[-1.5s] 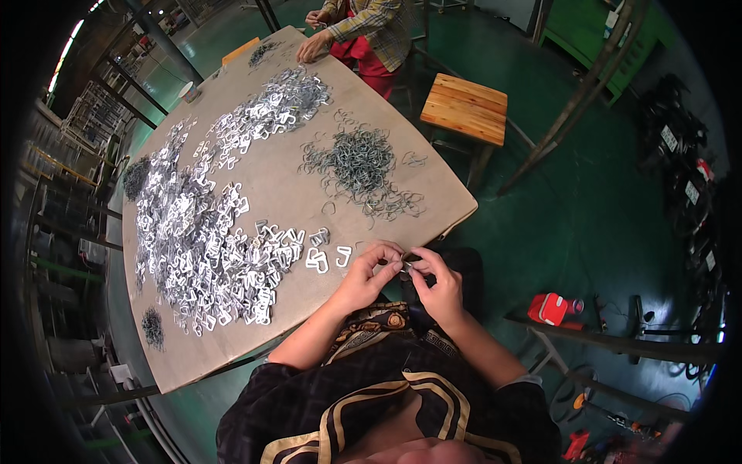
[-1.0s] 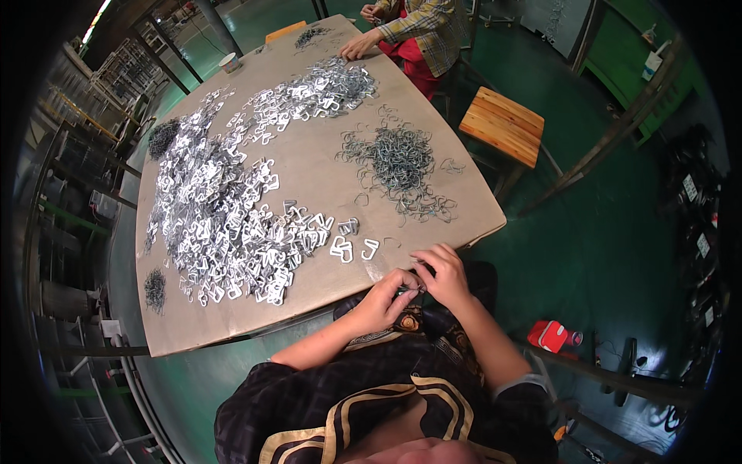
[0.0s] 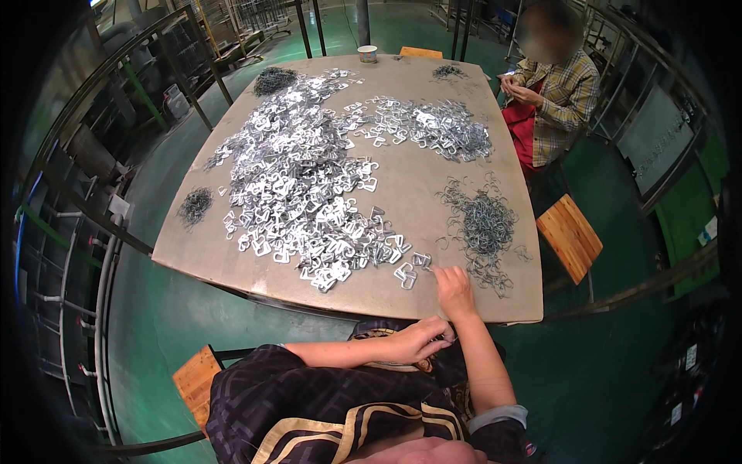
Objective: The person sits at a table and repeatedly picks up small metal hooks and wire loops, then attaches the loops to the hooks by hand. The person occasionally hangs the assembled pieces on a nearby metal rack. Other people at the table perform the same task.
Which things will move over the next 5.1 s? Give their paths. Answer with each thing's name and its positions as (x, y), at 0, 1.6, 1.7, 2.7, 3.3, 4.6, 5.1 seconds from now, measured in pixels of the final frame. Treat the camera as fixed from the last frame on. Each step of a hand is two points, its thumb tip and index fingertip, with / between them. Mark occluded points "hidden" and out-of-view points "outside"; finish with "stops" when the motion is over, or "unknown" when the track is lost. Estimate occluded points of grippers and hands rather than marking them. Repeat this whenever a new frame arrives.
chain of metal hooks and wire loops: (444, 338) (466, 333) (465, 332) (460, 335) (458, 333) (453, 333) (444, 330)
flat silver hook: (422, 261) (476, 326) (475, 326) (468, 329) (465, 329) hidden hidden
thin gray wire loop: hidden hidden hidden (451, 275) (457, 283) (454, 326) hidden
left hand: (445, 346)/(447, 341) (463, 238)/(468, 220) (467, 236)/(473, 215) (444, 272)/(456, 269) (452, 283)/(455, 279) (451, 336)/(449, 332) (444, 337)/(444, 332)
right hand: (441, 282)/(434, 268) (475, 335)/(477, 323) (474, 336)/(475, 323) (466, 339)/(469, 327) (463, 340)/(468, 323) (450, 336)/(464, 318) (457, 330)/(465, 316)

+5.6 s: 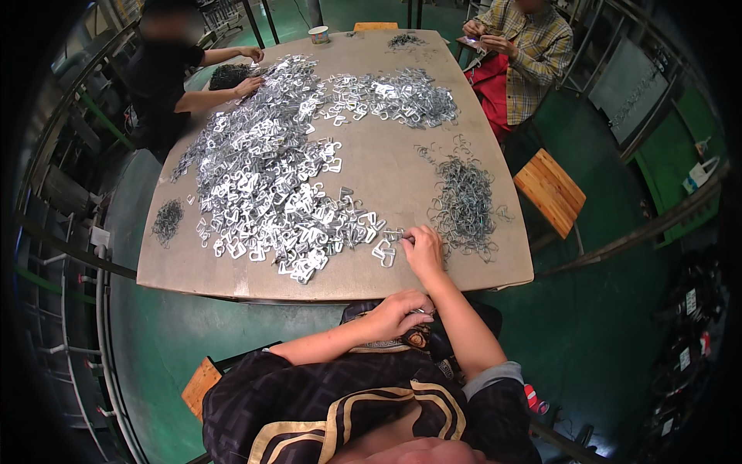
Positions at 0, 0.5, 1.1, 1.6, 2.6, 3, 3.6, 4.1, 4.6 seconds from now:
chain of metal hooks and wire loops: (422, 313) (425, 314) (423, 315) (426, 316) (426, 315) (427, 314) (429, 306) (435, 308) (450, 307)
flat silver hook: (398, 234) (407, 245) (411, 239) (419, 240) (418, 242) (419, 235) (440, 273) (454, 293) (464, 295)
flat silver hook: hidden (397, 243) (406, 236) (412, 241) (404, 248) (398, 253) (402, 263) stops
left hand: (429, 321)/(427, 314) (432, 323)/(430, 315) (431, 324)/(429, 316) (433, 326)/(431, 317) (432, 322)/(430, 315) (432, 322)/(431, 315) (437, 310)/(435, 304) (444, 310)/(440, 304) (423, 232)/(420, 231)
right hand: (403, 241)/(406, 232) (400, 252)/(409, 244) (415, 248)/(419, 243) (422, 241)/(421, 242) (414, 245)/(415, 244) (409, 250)/(411, 247) (443, 274)/(441, 274) (454, 299)/(454, 296) (461, 300)/(464, 298)

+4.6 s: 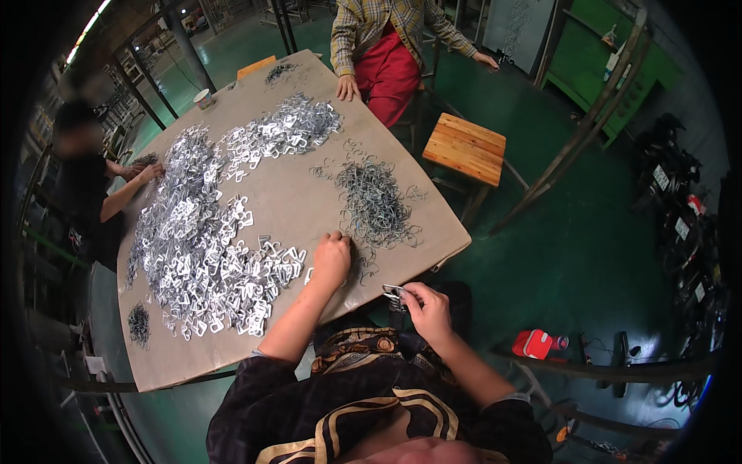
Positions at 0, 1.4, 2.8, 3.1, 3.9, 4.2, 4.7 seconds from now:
chain of metal hooks and wire loops: (395, 304) (389, 306) (373, 325) (375, 325) (382, 330) (380, 327) (386, 306)
flat silver hook: (338, 281) (338, 281) (338, 281) (338, 281) (349, 287) (345, 286) (382, 289)
thin gray wire loop: (348, 239) (385, 299) hidden hidden hidden hidden hidden
left hand: (348, 245)/(345, 245) (383, 304)/(380, 300) (379, 329)/(377, 322) (380, 329)/(379, 322) (384, 331)/(381, 325) (386, 328)/(383, 322) (388, 311)/(383, 304)
right hand: (403, 293)/(405, 289) (392, 306)/(394, 302) (346, 278)/(340, 273) (341, 280)/(336, 278) (358, 280)/(347, 276) (358, 284)/(352, 274) (393, 290)/(395, 283)

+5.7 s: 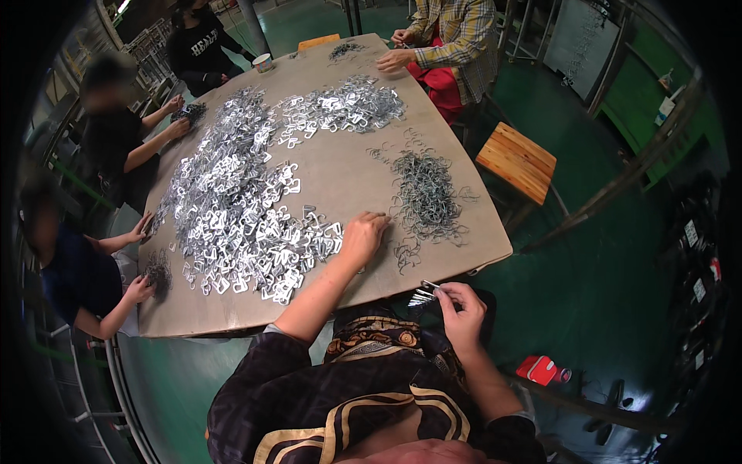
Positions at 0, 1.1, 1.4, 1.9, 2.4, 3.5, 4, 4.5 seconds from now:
chain of metal hooks and wire loops: (421, 298) (421, 296) (409, 295) (403, 319) (408, 317) (406, 299) (417, 305) (419, 302)
flat silver hook: (352, 257) (352, 257) (352, 257) (352, 257) (383, 264) (414, 284) (424, 291) (425, 295)
thin gray wire loop: (388, 220) (423, 288) hidden hidden hidden hidden hidden hidden
thin gray wire loop: hidden hidden hidden hidden hidden hidden (396, 232) (378, 212)
left hand: (385, 227)/(388, 220) (417, 290)/(418, 286) (412, 301)/(415, 292) (404, 325)/(407, 318) (408, 323)/(411, 316) (413, 302)/(411, 295) (395, 235)/(394, 232) (380, 220)/(377, 217)
right hand: (439, 292)/(443, 288) (429, 297)/(436, 279) (434, 285)/(438, 274) (363, 273)/(361, 255) (379, 270)/(379, 259) (420, 290)/(420, 286) (430, 295)/(431, 292) (432, 301)/(434, 298)

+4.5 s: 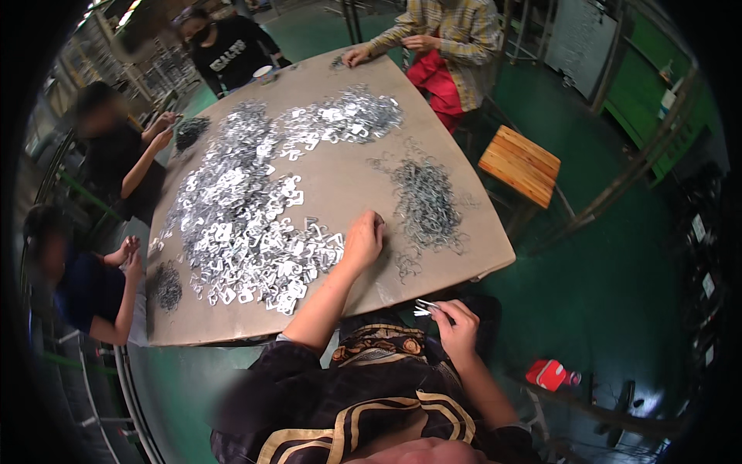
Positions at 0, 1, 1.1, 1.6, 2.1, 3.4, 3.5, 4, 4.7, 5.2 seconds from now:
chain of metal hooks and wire loops: (422, 311) (420, 309) (419, 309) (413, 325) (405, 327) (418, 309) (425, 305) (440, 301) (445, 296) (446, 293)
flat silver hook: (360, 269) (360, 269) (360, 269) (360, 269) (376, 285) (428, 294) (433, 292) (453, 288) (457, 286) hidden
thin gray wire loop: (381, 222) (416, 303) (416, 305) hidden hidden hidden hidden hidden hidden hidden
thin gray wire loop: hidden hidden hidden hidden hidden hidden hidden (415, 243) (427, 286) (443, 289)
left hand: (384, 229)/(381, 226) (414, 313)/(409, 308) (413, 311)/(408, 305) (410, 330)/(406, 326) (401, 334)/(396, 330) (420, 314)/(420, 307) (412, 297)/(413, 290) (409, 250)/(405, 249) (420, 285)/(418, 281) (437, 291)/(434, 287)
right hand: (435, 310)/(436, 307) (425, 311)/(427, 303) (425, 311)/(426, 304) (428, 308)/(427, 299) (373, 292)/(376, 278) (437, 302)/(437, 295) (442, 302)/(442, 294) (459, 297)/(460, 288) (454, 297)/(463, 282) (448, 299)/(459, 283)

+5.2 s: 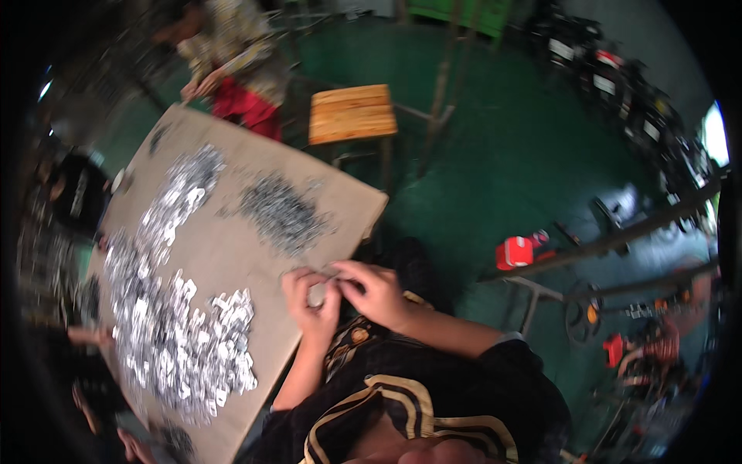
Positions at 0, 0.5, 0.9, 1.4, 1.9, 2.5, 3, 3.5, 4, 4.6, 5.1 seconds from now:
chain of metal hooks and wire loops: (333, 280) (295, 252) (352, 248) (448, 139) (644, 239) (701, 314) hidden (709, 311) (710, 306) (704, 304) (704, 304)
thin gray wire loop: (328, 278) (317, 261) hidden hidden hidden hidden hidden hidden hidden hidden hidden
left hand: (326, 284)/(320, 283) (311, 264)/(309, 260) (310, 271)/(308, 266) (294, 286)/(291, 281) (296, 286)/(296, 281) stops
right hand: (340, 282)/(334, 264) (326, 269)/(330, 259) (367, 193)/(377, 184) unknown

